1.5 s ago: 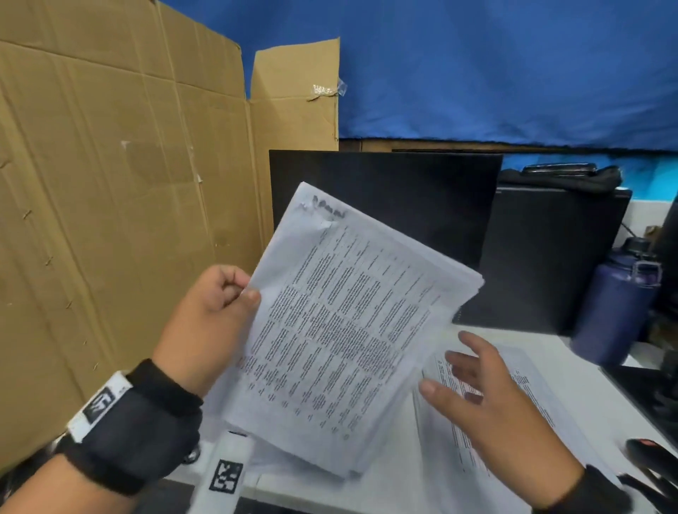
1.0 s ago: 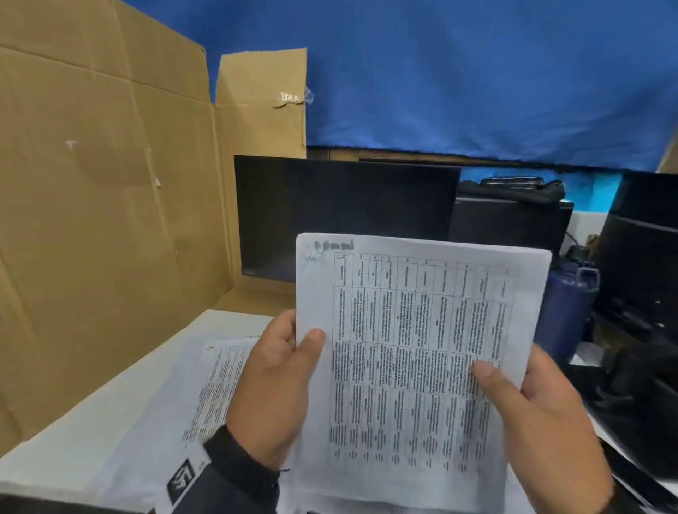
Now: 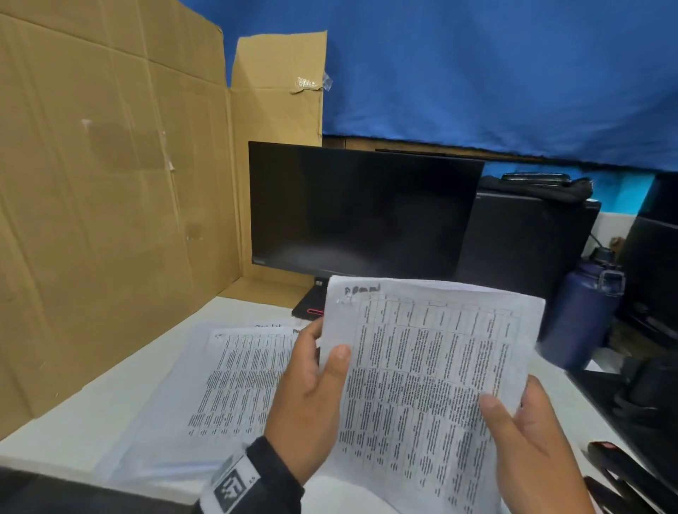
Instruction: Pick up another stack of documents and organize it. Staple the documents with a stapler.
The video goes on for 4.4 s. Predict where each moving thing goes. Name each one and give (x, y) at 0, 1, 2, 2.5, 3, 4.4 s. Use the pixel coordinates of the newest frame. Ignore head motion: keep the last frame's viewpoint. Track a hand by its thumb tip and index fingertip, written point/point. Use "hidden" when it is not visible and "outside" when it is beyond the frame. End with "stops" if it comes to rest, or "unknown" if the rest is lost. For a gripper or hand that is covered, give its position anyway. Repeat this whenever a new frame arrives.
printed document stack with handwritten corner note: (424, 394) (425, 500) outside outside outside outside
small black staple remover: (607, 498) (600, 491) (459, 487) (463, 489) (477, 488) (471, 488)
left hand: (346, 339)/(346, 319) (356, 397)/(367, 396) (409, 428)/(424, 439) (412, 434)/(434, 444) (427, 434)/(449, 442) (422, 424)/(437, 437)
right hand: (481, 389)/(476, 365) (578, 485)/(580, 481) (425, 502)/(445, 475) (432, 498)/(446, 473) (445, 483)/(457, 458) (435, 487)/(449, 466)

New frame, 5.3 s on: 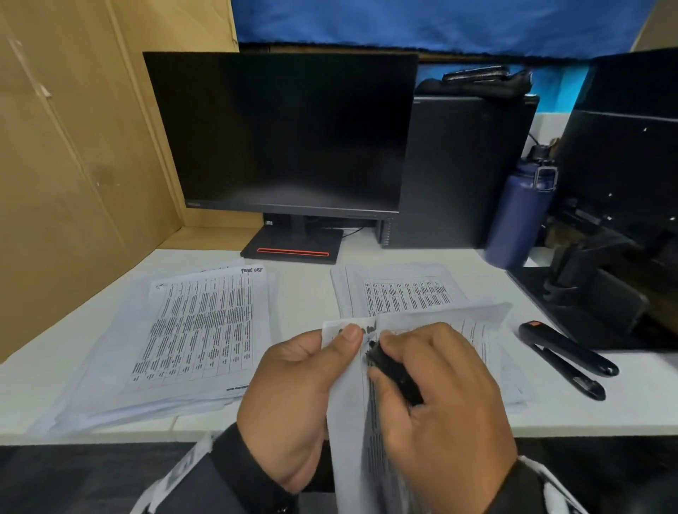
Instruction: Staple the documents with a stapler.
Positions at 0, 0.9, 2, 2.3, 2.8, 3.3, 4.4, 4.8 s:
printed document stack with handwritten corner note: (403, 424) (402, 423) (403, 411) (414, 403) (416, 405) (416, 408) (398, 427) (396, 431)
left hand: (360, 335)/(378, 342) (360, 336)/(372, 341) (365, 333)/(371, 337) (353, 330)/(376, 331) (353, 328)/(376, 327) (351, 332)/(377, 329) (354, 336)/(367, 338) (356, 335)/(370, 344)
right hand: (378, 375)/(380, 349) (377, 377)/(373, 363) (376, 366)/(374, 359) (365, 380)/(384, 340) (369, 374)/(374, 350) (372, 373)/(377, 345) (380, 368)/(374, 349) (372, 370)/(374, 351)

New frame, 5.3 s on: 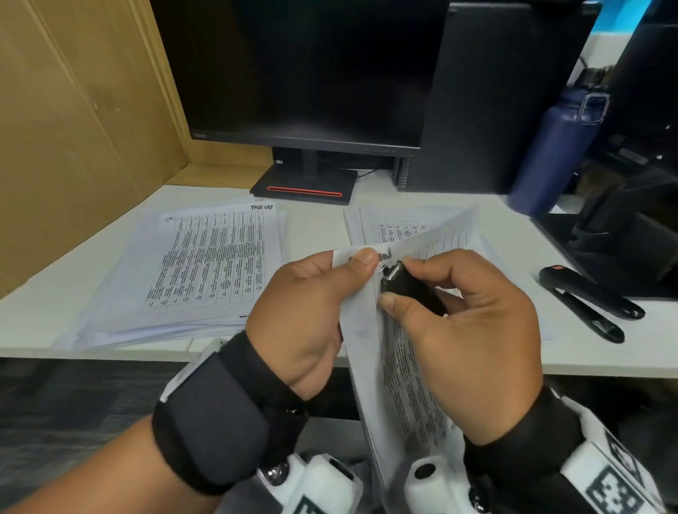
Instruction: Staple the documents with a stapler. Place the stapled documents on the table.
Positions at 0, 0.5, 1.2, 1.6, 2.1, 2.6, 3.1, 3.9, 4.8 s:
printed document stack with handwritten corner note: (408, 355) (401, 362) (400, 352) (390, 350) (403, 363) (406, 376) (393, 351) (376, 375) (397, 380)
small black staple remover: (412, 290) (404, 291) (393, 286) (406, 295) (407, 282) (403, 291) (559, 302) (561, 313) (561, 313)
left hand: (373, 260)/(390, 264) (369, 256)/(382, 260) (360, 248)/(373, 254) (369, 255)/(381, 259) (368, 252)/(381, 259) (361, 260)/(373, 268) (329, 250)/(341, 265) (404, 291)/(403, 307) (403, 294)/(401, 307)
right hand: (384, 297)/(397, 277) (375, 298)/(393, 277) (375, 293)/(389, 268) (377, 296)/(391, 264) (386, 287)/(401, 257) (398, 290)/(395, 258) (551, 308)/(553, 298) (403, 316)/(401, 318) (397, 320)/(406, 333)

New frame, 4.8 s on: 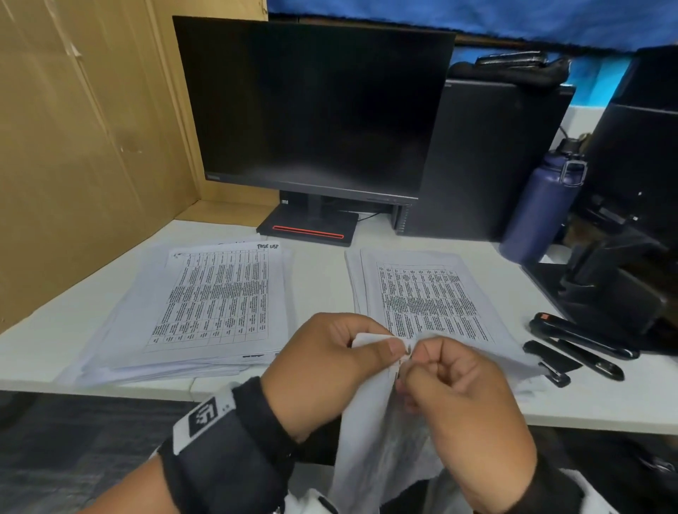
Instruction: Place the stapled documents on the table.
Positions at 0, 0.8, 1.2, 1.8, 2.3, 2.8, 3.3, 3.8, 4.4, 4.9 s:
printed document stack with handwritten corner note: (397, 429) (376, 425) (346, 356) (309, 271) (358, 355) (449, 243) (432, 254) (415, 247) (398, 274) (399, 251)
left hand: (404, 344)/(401, 357) (376, 316)/(377, 327) unknown
right hand: (397, 369)/(407, 382) (413, 332)/(419, 343) unknown

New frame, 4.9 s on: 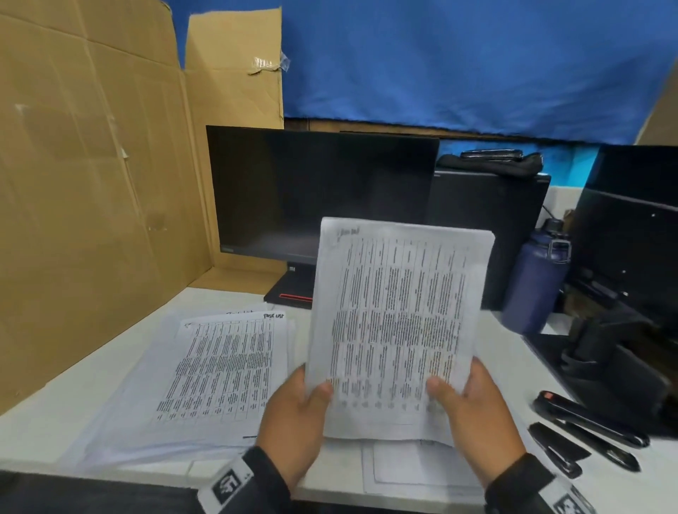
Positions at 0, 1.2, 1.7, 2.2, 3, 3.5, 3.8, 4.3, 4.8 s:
printed document stack with handwritten corner note: (396, 331) (383, 355) (386, 357) (384, 344) (392, 373) (393, 366) (398, 366) (408, 384) (456, 447)
black stapler with orange tab: (590, 427) (590, 427) (590, 427) (590, 427) (590, 427) (590, 427) (590, 427) (597, 377) (557, 338)
left hand: (326, 374)/(336, 363) (318, 370)/(305, 341) (328, 380)/(329, 364) (327, 380)/(327, 362) (339, 381)/(345, 377) (345, 397)/(350, 397) (334, 394)/(345, 387) (335, 389)/(351, 394) (362, 428)/(359, 439)
right hand: (430, 379)/(434, 352) (433, 374)/(431, 355) (443, 391)/(441, 363) (445, 381)/(434, 357) (436, 405)/(428, 381) (472, 408)/(446, 393) (519, 386)/(507, 389) (580, 391)/(593, 388) (511, 360)/(523, 346)

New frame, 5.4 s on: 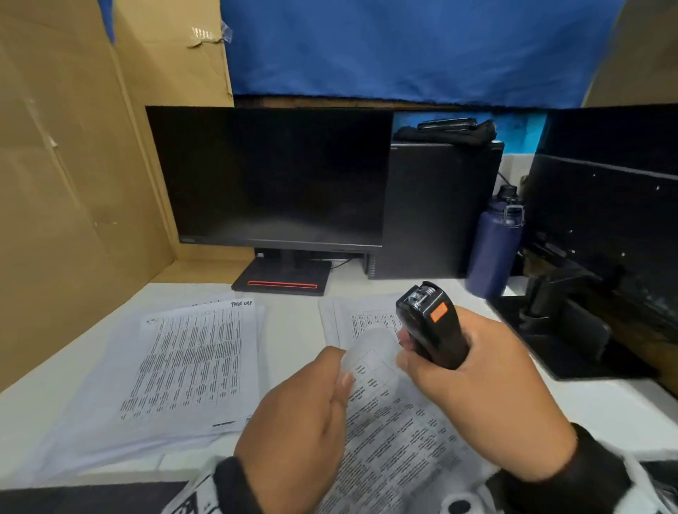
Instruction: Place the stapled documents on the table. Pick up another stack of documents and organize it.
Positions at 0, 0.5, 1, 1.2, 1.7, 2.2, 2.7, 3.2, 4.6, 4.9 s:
printed document stack with handwritten corner note: (394, 440) (384, 454) (391, 466) (397, 470) (409, 467) (389, 367) (393, 371) (384, 371) hidden hidden
black stapler with orange tab: (432, 324) (425, 342) (452, 347) (439, 357) (451, 349) (566, 348) (559, 377) hidden (528, 381) (528, 381)
printed document stack marked 'Task List': (185, 362) (185, 362) (185, 362) (185, 362) (185, 362) (185, 362) (185, 362) (193, 366) (293, 347) (312, 375)
left hand: (353, 380)/(354, 395) (352, 389)/(340, 401) (368, 410)/(363, 405) (381, 417)/(371, 416) (393, 422)/(378, 411) (326, 295)/(328, 301) (367, 381)/(354, 351) (177, 362)/(154, 348) (199, 326)/(226, 317) (209, 295)/(234, 289)
right hand: (398, 356)/(409, 346) (393, 362)/(412, 364) (508, 297)/(410, 314) (495, 313)/(400, 348) (479, 312)/(417, 335) (577, 312)/(537, 318) (528, 362)/(538, 375) (456, 334)/(464, 319) (363, 333)/(352, 304) (388, 365)/(371, 336)

